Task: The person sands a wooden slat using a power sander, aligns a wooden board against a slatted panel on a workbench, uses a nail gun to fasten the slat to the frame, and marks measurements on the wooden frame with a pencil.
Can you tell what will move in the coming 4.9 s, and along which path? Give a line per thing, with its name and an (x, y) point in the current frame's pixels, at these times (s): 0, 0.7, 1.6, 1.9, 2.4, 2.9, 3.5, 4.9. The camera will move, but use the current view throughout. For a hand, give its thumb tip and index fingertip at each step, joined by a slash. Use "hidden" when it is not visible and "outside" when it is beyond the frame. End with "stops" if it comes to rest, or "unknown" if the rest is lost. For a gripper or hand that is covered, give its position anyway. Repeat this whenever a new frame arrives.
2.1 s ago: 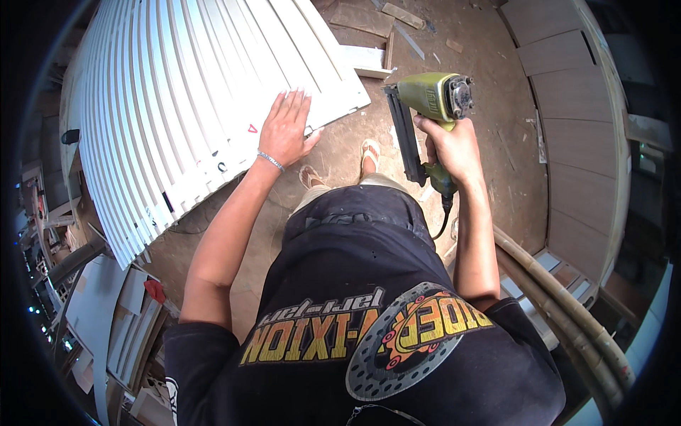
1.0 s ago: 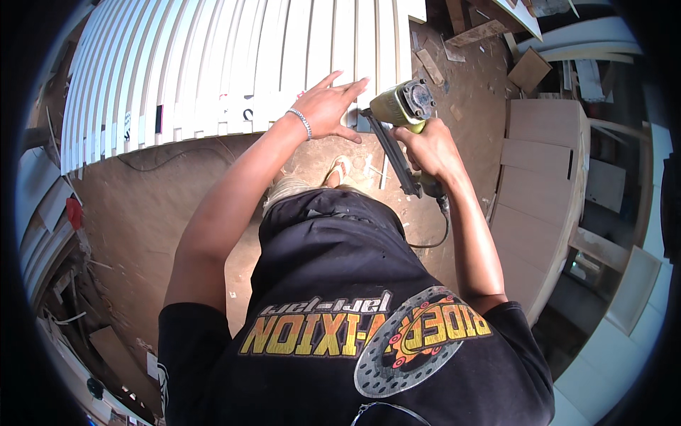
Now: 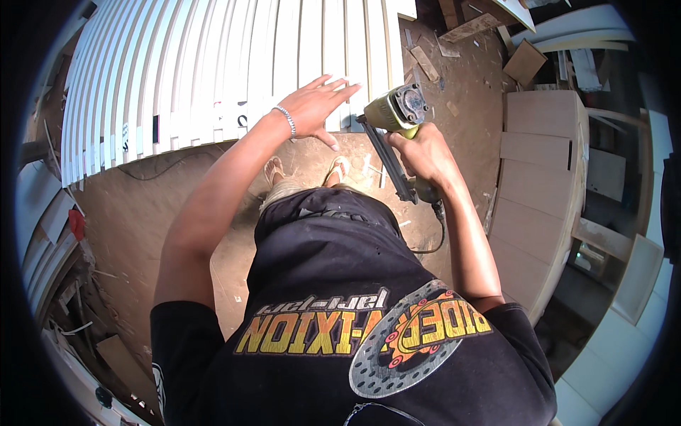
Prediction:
green pneumatic nail gun: (396, 122) (392, 131) (391, 131) (392, 131) (371, 117) (346, 103) (348, 106) (333, 107)
left hand: (335, 144)/(355, 84) (327, 130)/(333, 97) (307, 134)/(310, 87) (303, 131)/(301, 96) (307, 134)/(307, 88) (310, 147)/(308, 79) (303, 146)/(308, 80) (283, 137)/(280, 82)
right hand: (393, 139)/(403, 148) (389, 143)/(396, 155) (387, 142)/(398, 157) (386, 140)/(400, 160) (371, 136)/(384, 137) (345, 117)/(363, 130) (347, 126)/(362, 130) (334, 125)/(353, 131)

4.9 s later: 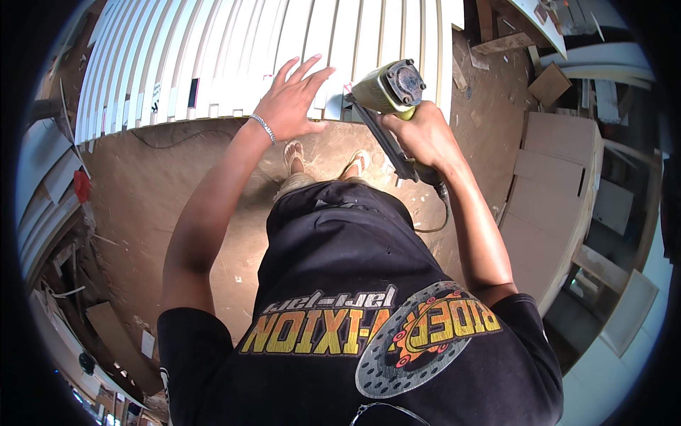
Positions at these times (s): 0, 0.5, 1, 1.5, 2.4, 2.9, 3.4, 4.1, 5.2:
green pneumatic nail gun: (387, 102) (375, 91) (372, 94) (381, 108) (406, 128) (350, 82) (349, 93) (366, 96) (306, 146)
left hand: (326, 123)/(334, 67) (330, 128)/(335, 63) (298, 68)/(301, 40) (309, 113)/(321, 75) (302, 117)/(309, 85) (309, 123)/(318, 49) (293, 125)/(309, 53) (292, 86)/(290, 44) (311, 23)/outside
right hand: (387, 120)/(401, 129) (373, 108)/(388, 123) (368, 111)/(385, 124) (377, 124)/(390, 134) (399, 143)/(402, 151) (347, 103)/(362, 118) (344, 109)/(358, 123) (358, 110)/(370, 124) (291, 161)/(297, 173)

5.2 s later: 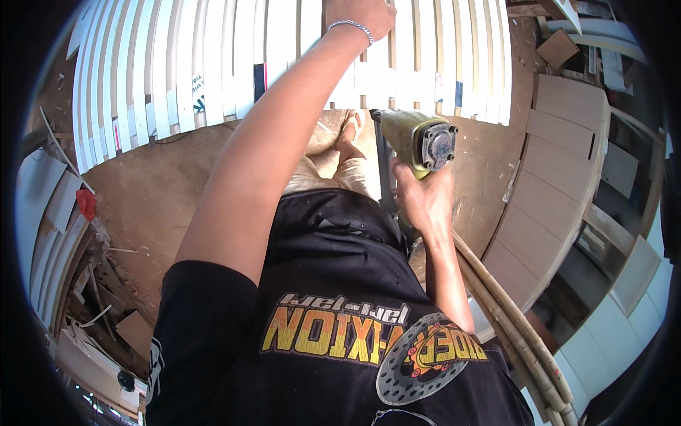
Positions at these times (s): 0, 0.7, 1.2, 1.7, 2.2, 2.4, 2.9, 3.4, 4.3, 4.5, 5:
green pneumatic nail gun: (411, 144) (407, 145) (400, 148) (418, 131) (415, 167) (394, 159) (397, 157) (401, 142) (411, 131) (411, 138) (378, 154)
left hand: (384, 1)/outside outside (378, 4)/outside (382, 2)/outside outside outside outside outside (380, 3)/outside (371, 26)/outside outside
right hand: (399, 161)/(401, 171) (392, 160)/(392, 168) (389, 164)/(392, 167) (405, 149)/(406, 162) (400, 178)/(404, 171) (380, 177)/(386, 168) (382, 174)/(387, 166) (388, 164)/(393, 157) (396, 149)/(400, 154) (399, 152)/(400, 161) (368, 179)/(376, 171)

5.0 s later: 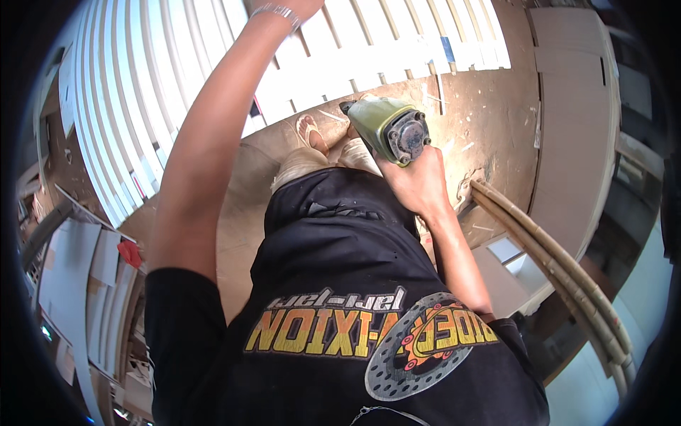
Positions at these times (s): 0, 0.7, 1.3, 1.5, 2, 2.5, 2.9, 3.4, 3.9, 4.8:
green pneumatic nail gun: (385, 131) (378, 127) (395, 109) (383, 102) (382, 101) (349, 137) (344, 144) (359, 139) (348, 123) (318, 151)
right hand: (382, 157)/(389, 148) (367, 148)/(378, 149) (380, 132)/(390, 131) (372, 122)/(383, 124) (372, 128)/(384, 129) (342, 164)/(351, 158) (329, 166)/(340, 167) (339, 159)/(351, 154) (332, 145)/(346, 143) (307, 177)/(320, 170)

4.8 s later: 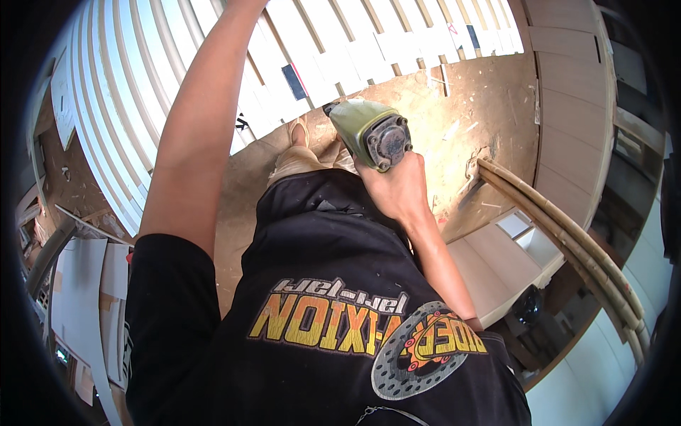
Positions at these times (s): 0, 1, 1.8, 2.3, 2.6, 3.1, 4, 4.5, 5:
green pneumatic nail gun: (368, 134) (367, 117) (350, 150) (337, 148) (339, 152) (323, 128) (312, 168) (313, 173) (297, 150)
right hand: (361, 160)/(370, 153) (355, 141)/(365, 133) (345, 177)/(354, 164) (328, 173)/(341, 166) (331, 177)/(342, 165) (311, 159)/(329, 155) (307, 194)/(318, 183) (298, 197)/(312, 188) (281, 173)/(301, 174)

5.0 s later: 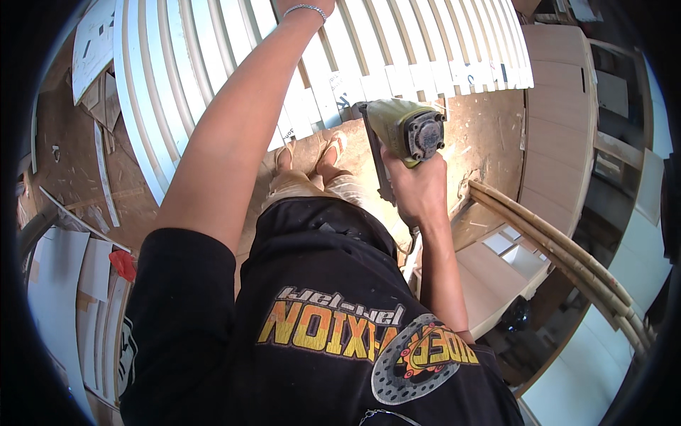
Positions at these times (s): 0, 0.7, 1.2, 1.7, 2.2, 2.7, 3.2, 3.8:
green pneumatic nail gun: (401, 133) (379, 159) (366, 155) (384, 150) (371, 137) (375, 150) (369, 160) (343, 147)
right hand: (388, 149)/(395, 156) (370, 181)/(376, 174) (357, 178)/(366, 177) (364, 169)/(371, 166) (360, 160)/(369, 165) (361, 170)/(370, 176) (354, 184)/(363, 180) (330, 173)/(342, 173)

